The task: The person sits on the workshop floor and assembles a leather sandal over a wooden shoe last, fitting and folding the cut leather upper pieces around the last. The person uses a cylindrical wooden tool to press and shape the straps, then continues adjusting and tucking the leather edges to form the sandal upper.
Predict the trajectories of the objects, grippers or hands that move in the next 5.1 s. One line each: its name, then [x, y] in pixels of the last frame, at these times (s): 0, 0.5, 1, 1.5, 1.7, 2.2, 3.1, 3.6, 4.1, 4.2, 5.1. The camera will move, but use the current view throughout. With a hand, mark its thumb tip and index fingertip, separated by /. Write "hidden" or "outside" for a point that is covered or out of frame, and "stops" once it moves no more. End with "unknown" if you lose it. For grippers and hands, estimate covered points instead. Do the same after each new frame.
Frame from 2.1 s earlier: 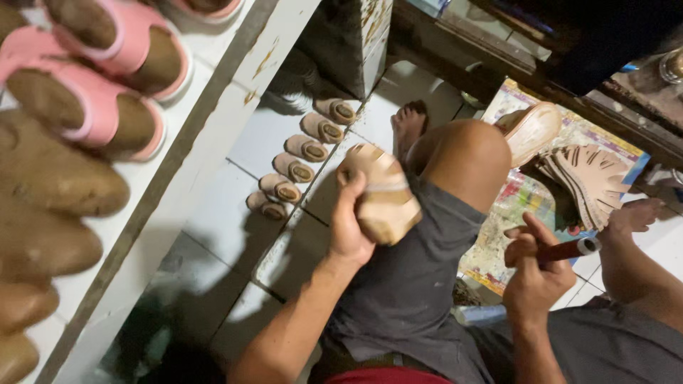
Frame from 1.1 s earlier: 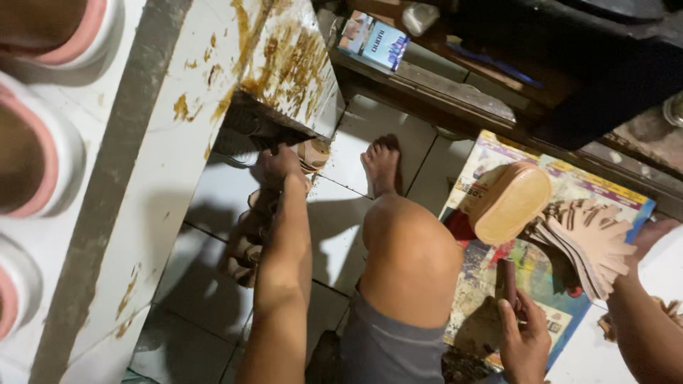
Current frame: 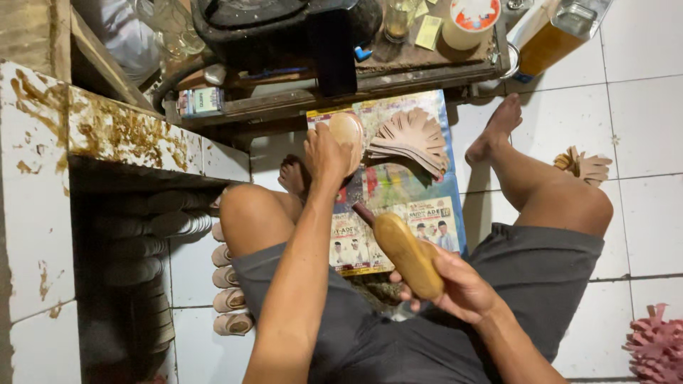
dark red cylindrical tool with white tip: [366, 214] [366, 227] [427, 183] stops
brown wooden shoe last: [408, 256] [360, 261] [399, 227] [404, 239] [403, 238] [380, 216] [417, 162] [406, 174] [400, 209] [400, 212] [388, 322]
tan oval insole: [345, 134] [332, 131] [339, 219] [380, 192] [384, 191] [366, 176] [380, 146] [388, 128] [379, 156] [377, 160] hidden
fan-shaped beige leather upper: hidden hidden hidden hidden hidden hidden [474, 81] [462, 160] [458, 181] [462, 183] [383, 286]
left hand: [355, 137]/[322, 112] [342, 119]/[332, 105] [338, 239]/[328, 214] [424, 291]/[368, 191] [426, 293]/[378, 195] [395, 259]/[358, 183] [442, 167]/[408, 128] [429, 220]/[382, 131] [422, 272]/[379, 161] [425, 276]/[378, 161] [403, 356]/[395, 267]
right hand: [436, 257]/[404, 245] [362, 254]/[361, 244] [406, 247]/[413, 218] [415, 275]/[445, 237] [415, 275]/[439, 243] [397, 258]/[411, 221] [481, 86]/[475, 88] [420, 221]/[446, 188] [417, 239]/[442, 211] [418, 238]/[443, 212] [400, 300]/[414, 236]

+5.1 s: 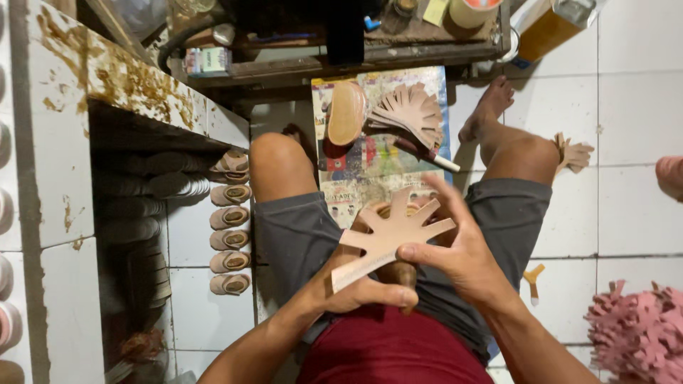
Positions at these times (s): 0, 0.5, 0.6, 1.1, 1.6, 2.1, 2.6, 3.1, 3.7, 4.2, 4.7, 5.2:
brown wooden shoe last: [395, 267] [393, 324] [392, 332] [392, 351] [392, 354] [395, 357] [391, 355] [391, 354] [387, 355] [382, 369] [376, 369] [368, 371]
fan-shaped beige leather upper: [391, 237] [392, 298] [392, 307] [390, 326] [392, 330] [396, 318] [393, 316] [392, 316] [391, 318] [375, 335] [362, 332] [351, 335]
left hand: [406, 297]/[404, 217] [405, 372]/[412, 308] outside/[403, 292] outside/[396, 305] [354, 374]/[391, 302] [389, 342]/[389, 302] [385, 340]/[385, 303] [388, 341]/[386, 305] [385, 343]/[386, 305] [371, 360]/[366, 309] [357, 354]/[351, 314] [344, 357]/[349, 310]
right hand: [406, 248]/[420, 195] [406, 308]/[397, 282] [406, 315]/[395, 292] [402, 337]/[392, 311] [400, 342]/[393, 319] [405, 338]/[396, 314] [402, 335]/[392, 310] [400, 339]/[389, 315] [399, 339]/[385, 315] [398, 357]/[386, 326] [394, 339]/[385, 338] [389, 339]/[377, 343]

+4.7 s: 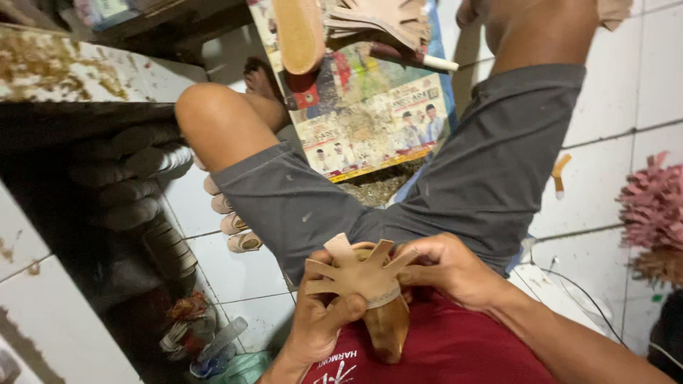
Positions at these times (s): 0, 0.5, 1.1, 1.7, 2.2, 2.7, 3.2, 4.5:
brown wooden shoe last: [383, 309] [374, 315] [366, 331] [389, 308] [405, 311] [418, 294] [372, 260] [417, 318]
tan oval insole: hidden [347, 256] [340, 285] hidden hidden hidden hidden [421, 261]
fan-shaped beige leather upper: [363, 276] [350, 284] [343, 313] [379, 269] [419, 265] [428, 247] [367, 217] [424, 294]
left hand: [358, 304]/[349, 260] [343, 311]/[345, 257] [329, 340]/[322, 274] [375, 305]/[361, 248] [392, 300]/[382, 252] [378, 258]/[383, 259] [337, 234]/[351, 222] [392, 304]/[403, 219]
right hand: [399, 275]/[390, 275] [392, 279]/[381, 284] [377, 301]/[360, 278] [414, 285]/[386, 204] [430, 282]/[414, 247] [446, 256]/[422, 220] [374, 237]/[368, 211] [443, 316]/[418, 240]

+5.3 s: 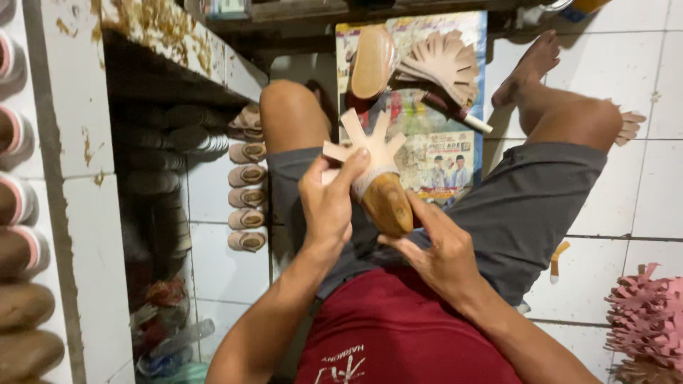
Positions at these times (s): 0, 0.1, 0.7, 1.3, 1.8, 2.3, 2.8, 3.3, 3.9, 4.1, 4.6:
brown wooden shoe last: [384, 196] [386, 197] [403, 314] [405, 327] [403, 325] [407, 331] [410, 344] [402, 329] [383, 323] [386, 332] [397, 341]
tan oval insole: hidden hidden hidden hidden hidden hidden hidden hidden [363, 268] [369, 281] hidden
fan-shaped beige leather upper: [368, 155] [372, 156] [416, 282] [417, 297] [413, 296] [418, 310] [421, 348] [409, 309] [373, 296] [375, 309] [396, 333]
left hand: [358, 155]/[355, 150] [363, 163]/[361, 153] [409, 287]/[409, 261] [414, 305]/[407, 260] [408, 307]/[409, 271] [414, 324]/[412, 283] [409, 371]/[408, 330] [401, 322]/[400, 271] [356, 298]/[364, 267] [362, 311]/[370, 276] [387, 340]/[396, 295]
right hand: [386, 242]/[407, 194] [388, 237]/[406, 194] [446, 255]/[437, 241] [421, 260]/[429, 267] [428, 279]/[427, 258] [451, 309]/[437, 287] [445, 356]/[437, 330] [467, 291]/[415, 268] [404, 271]/[397, 274] [401, 283]/[400, 288] [418, 321]/[331, 256]

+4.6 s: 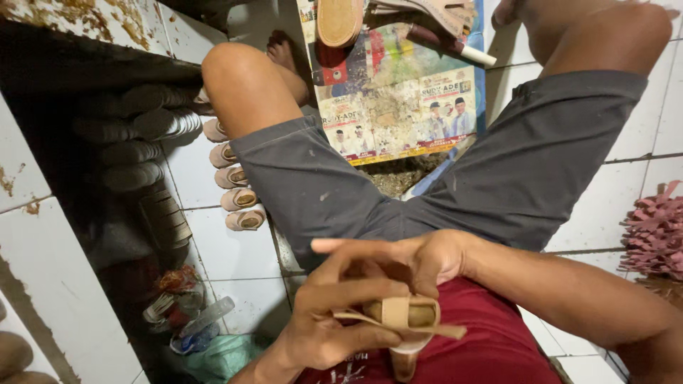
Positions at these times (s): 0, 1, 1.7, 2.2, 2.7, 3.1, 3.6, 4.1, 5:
brown wooden shoe last: [403, 333] [403, 312] [430, 346] [428, 312] [434, 325] [428, 316] [423, 326] [428, 316] [378, 157]
fan-shaped beige leather upper: [401, 324] [400, 285] [442, 346] [430, 283] [441, 300] [429, 283] [426, 299] [430, 288] [355, 122]
left hand: [392, 334]/[396, 284] [393, 292]/[394, 251] [422, 367]/[433, 305] [414, 294]/[401, 268] [410, 282]/[445, 245] [402, 267]/[415, 241] [406, 280]/[411, 275] [417, 264]/[426, 234] [364, 135]/[356, 113]
right hand: [425, 310]/[321, 243] [424, 243]/[426, 254] [472, 332]/[367, 242] [453, 287]/[440, 243] [469, 309]/[451, 258] [452, 290]/[435, 225] [450, 318]/[454, 208] [450, 307]/[460, 192] [391, 206]/[408, 153]

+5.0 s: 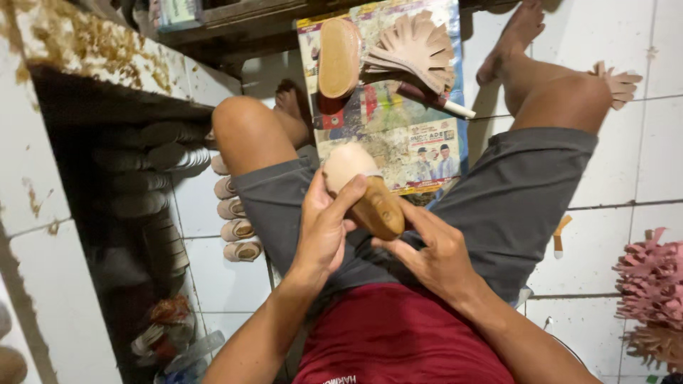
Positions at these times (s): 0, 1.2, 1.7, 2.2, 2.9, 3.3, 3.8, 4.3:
brown wooden shoe last: [369, 199] [392, 147] [392, 147] [392, 147] [392, 147] [392, 147] [392, 147] [395, 141]
fan-shaped beige leather upper: [349, 167] [404, 132] stops
branched beige leather heel strap: hidden [553, 250] [545, 269] [544, 203] [406, 204] [404, 210] [400, 216] [448, 175]
left hand: [354, 180]/[349, 161] [425, 164]/[418, 125] [435, 155]/[431, 142] [526, 201]/[532, 187] [398, 218]/[410, 221] [394, 221]/[399, 232] [402, 221]/[404, 233] [405, 157]/[414, 157]
right hand: [379, 245]/[394, 198] [555, 244]/[542, 250] [585, 272]/[571, 265] [591, 231]/[578, 217] [445, 217]/[457, 173] [433, 217]/[454, 174] [423, 224]/[438, 189] [446, 201]/[443, 199]

